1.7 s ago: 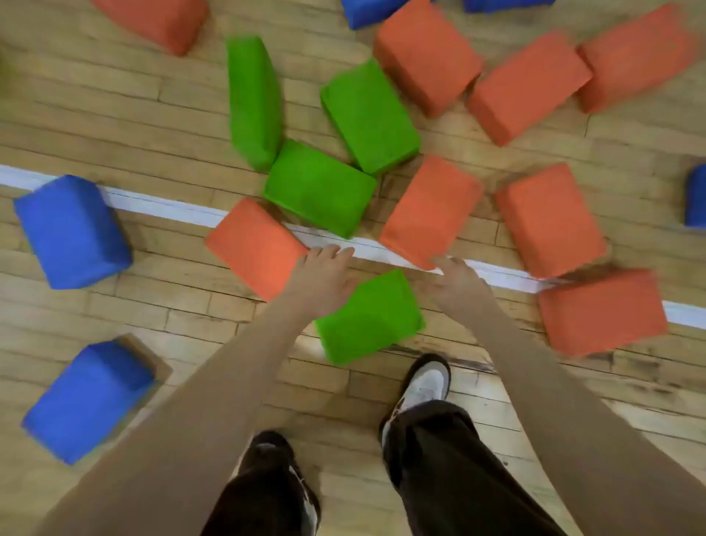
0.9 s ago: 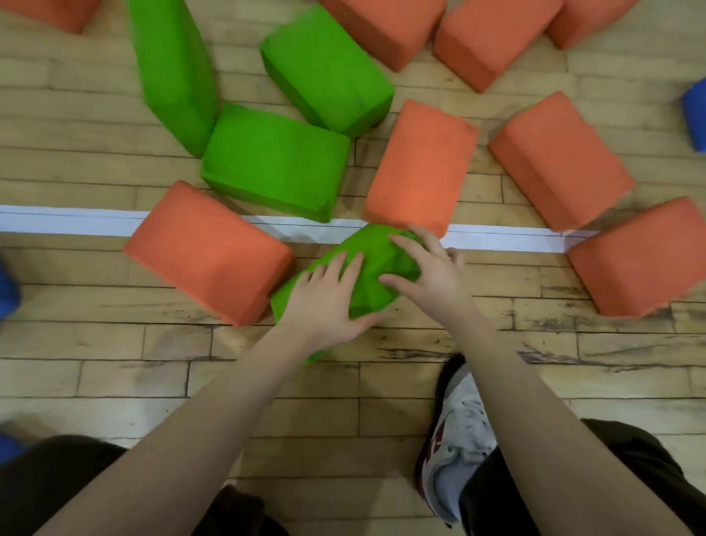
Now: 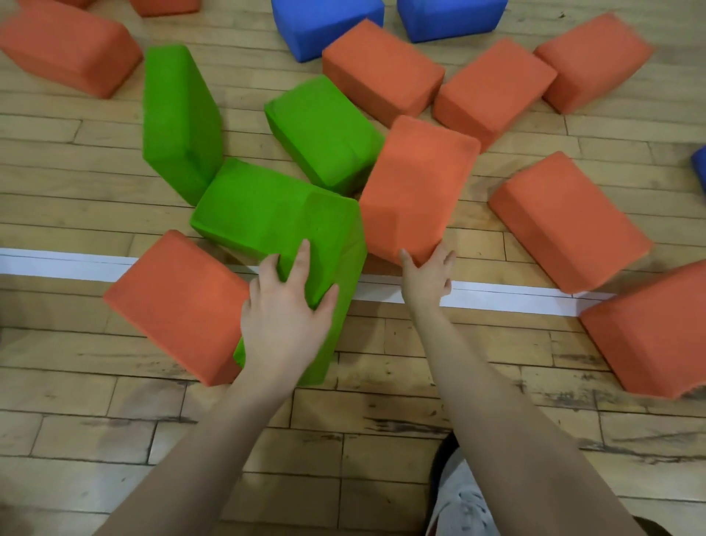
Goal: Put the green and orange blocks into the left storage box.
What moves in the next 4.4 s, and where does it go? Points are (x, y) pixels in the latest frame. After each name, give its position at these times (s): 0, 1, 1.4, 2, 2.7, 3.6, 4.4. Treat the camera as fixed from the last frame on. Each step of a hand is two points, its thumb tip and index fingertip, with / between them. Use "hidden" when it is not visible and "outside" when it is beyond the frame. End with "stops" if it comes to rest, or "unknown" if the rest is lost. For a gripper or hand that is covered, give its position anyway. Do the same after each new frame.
green foam block: (314, 282) outside hidden hidden hidden outside outside
orange foam block: (417, 190) outside hidden hidden outside outside outside
left hand: (333, 282)/(299, 233) (402, 41)/outside unknown
right hand: (403, 251)/(438, 244) outside unknown

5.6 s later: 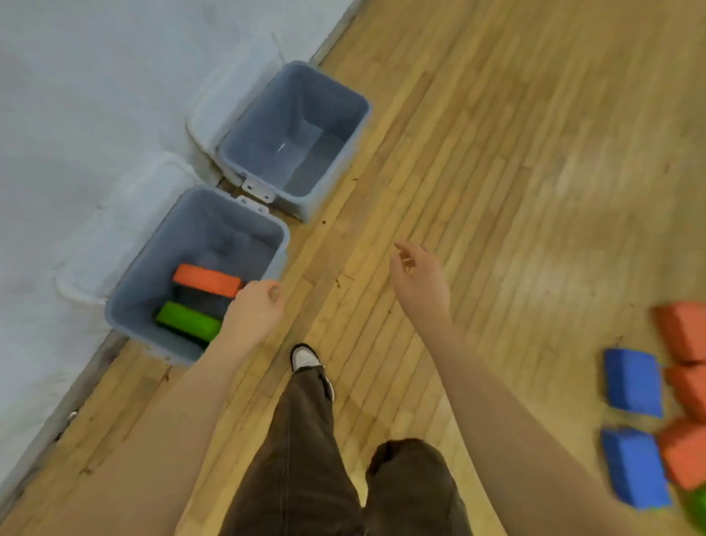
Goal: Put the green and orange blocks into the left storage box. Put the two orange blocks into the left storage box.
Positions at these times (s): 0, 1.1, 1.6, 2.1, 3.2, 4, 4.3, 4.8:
left hand: (279, 294)/(279, 291) outside outside outside outside outside outside outside
right hand: (397, 250)/(397, 238) outside outside outside outside outside outside outside

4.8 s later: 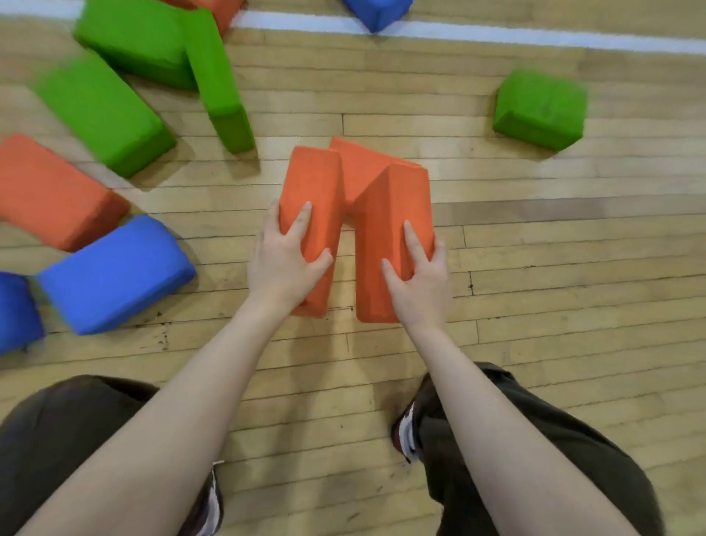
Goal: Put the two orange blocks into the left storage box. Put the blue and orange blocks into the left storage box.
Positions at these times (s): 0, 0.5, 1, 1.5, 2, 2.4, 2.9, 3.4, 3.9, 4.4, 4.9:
orange foam block: (311, 227) outside outside outside hidden hidden outside outside outside hidden hidden
orange foam block: (394, 241) (131, 210) outside outside outside outside outside outside outside hidden hidden

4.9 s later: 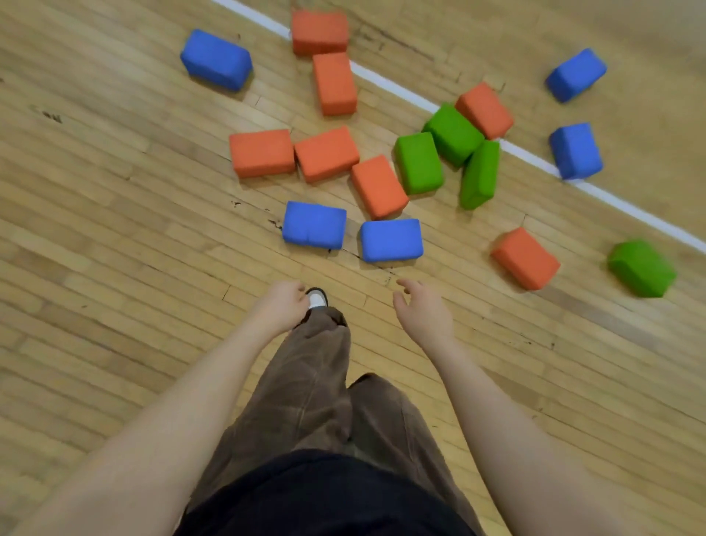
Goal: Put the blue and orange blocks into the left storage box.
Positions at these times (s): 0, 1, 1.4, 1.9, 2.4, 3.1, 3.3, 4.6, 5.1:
blue foam block: (392, 240) (395, 243) (391, 233) (388, 228) (383, 218) (356, 175) (356, 175) (344, 148) (292, 215)
orange foam block: (379, 187) (379, 187) (379, 187) (379, 187) (379, 187) (381, 189) (379, 191) (405, 145) (360, 176)
left hand: (306, 293)/(302, 289) (388, 228)/(389, 220) (394, 251)/(391, 225) (387, 250)/(388, 225) (384, 237)/(388, 214) (365, 184)/(360, 167) (367, 185)/(361, 169) (364, 143)/(343, 122) (320, 213)/(281, 191)
right hand: (398, 287)/(400, 275) (401, 244)/(418, 234) (405, 239)/(420, 232) (399, 239)/(414, 226) (396, 217)/(405, 213) (388, 193)/(405, 185) (380, 197)/(399, 185) (410, 163)/(417, 135) (378, 200)/(368, 160)

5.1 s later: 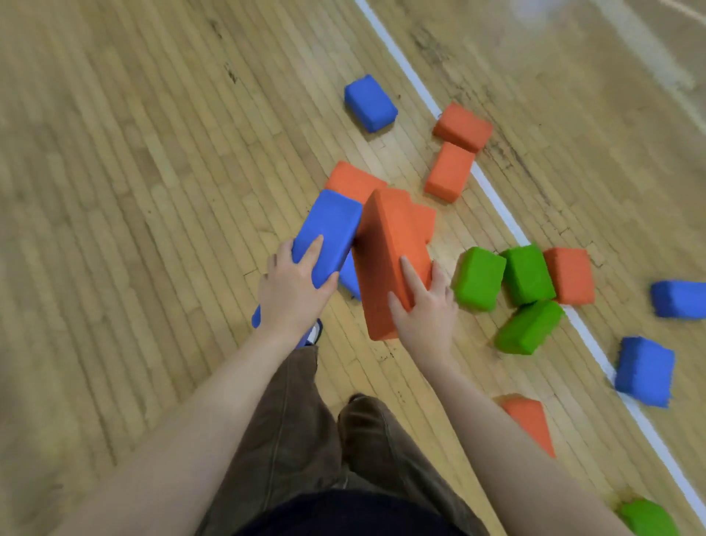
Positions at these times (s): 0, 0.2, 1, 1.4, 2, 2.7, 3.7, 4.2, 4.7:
blue foam block: (314, 256) (255, 360) outside outside outside outside hidden hidden hidden
orange foam block: (390, 262) (335, 322) outside outside outside outside hidden hidden hidden
left hand: (333, 271)/(316, 234) (276, 355)/(242, 326) outside outside outside outside outside (356, 507)/(357, 499) (317, 275)/(314, 286)
right hand: (390, 292)/(403, 255) (347, 348)/(343, 306) outside outside outside outside outside outside (439, 297)/(436, 291)

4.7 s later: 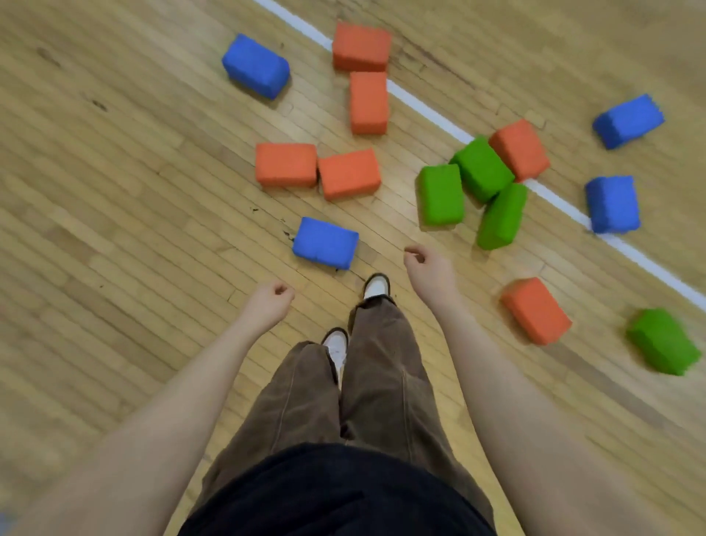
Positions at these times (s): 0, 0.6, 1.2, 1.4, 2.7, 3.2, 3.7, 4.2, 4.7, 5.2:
blue foam block: (325, 243) (325, 243) (328, 244) (328, 243) (299, 198) (288, 206) (284, 223) (285, 220) (235, 238) (145, 377)
orange foam block: (350, 174) (350, 174) (350, 174) (350, 174) (351, 172) (341, 187) (324, 198) (323, 198) (289, 215) (205, 298)
left hand: (290, 289)/(294, 299) (295, 203)/(298, 207) (322, 233)/(313, 215) (322, 234)/(314, 215) (308, 204)/(291, 187) (298, 207)/(283, 193) (289, 220)/(277, 208) (289, 216)/(277, 205) (242, 234)/(221, 225) (157, 369)/(109, 370)
right hand: (410, 254)/(406, 248) (351, 181)/(348, 182) (331, 237)/(342, 222) (330, 236)/(342, 227) (328, 198)/(328, 175) (319, 197)/(322, 182) (300, 195)/(302, 186) (308, 207)/(300, 189) (261, 208)/(253, 183) (150, 316)/(114, 279)

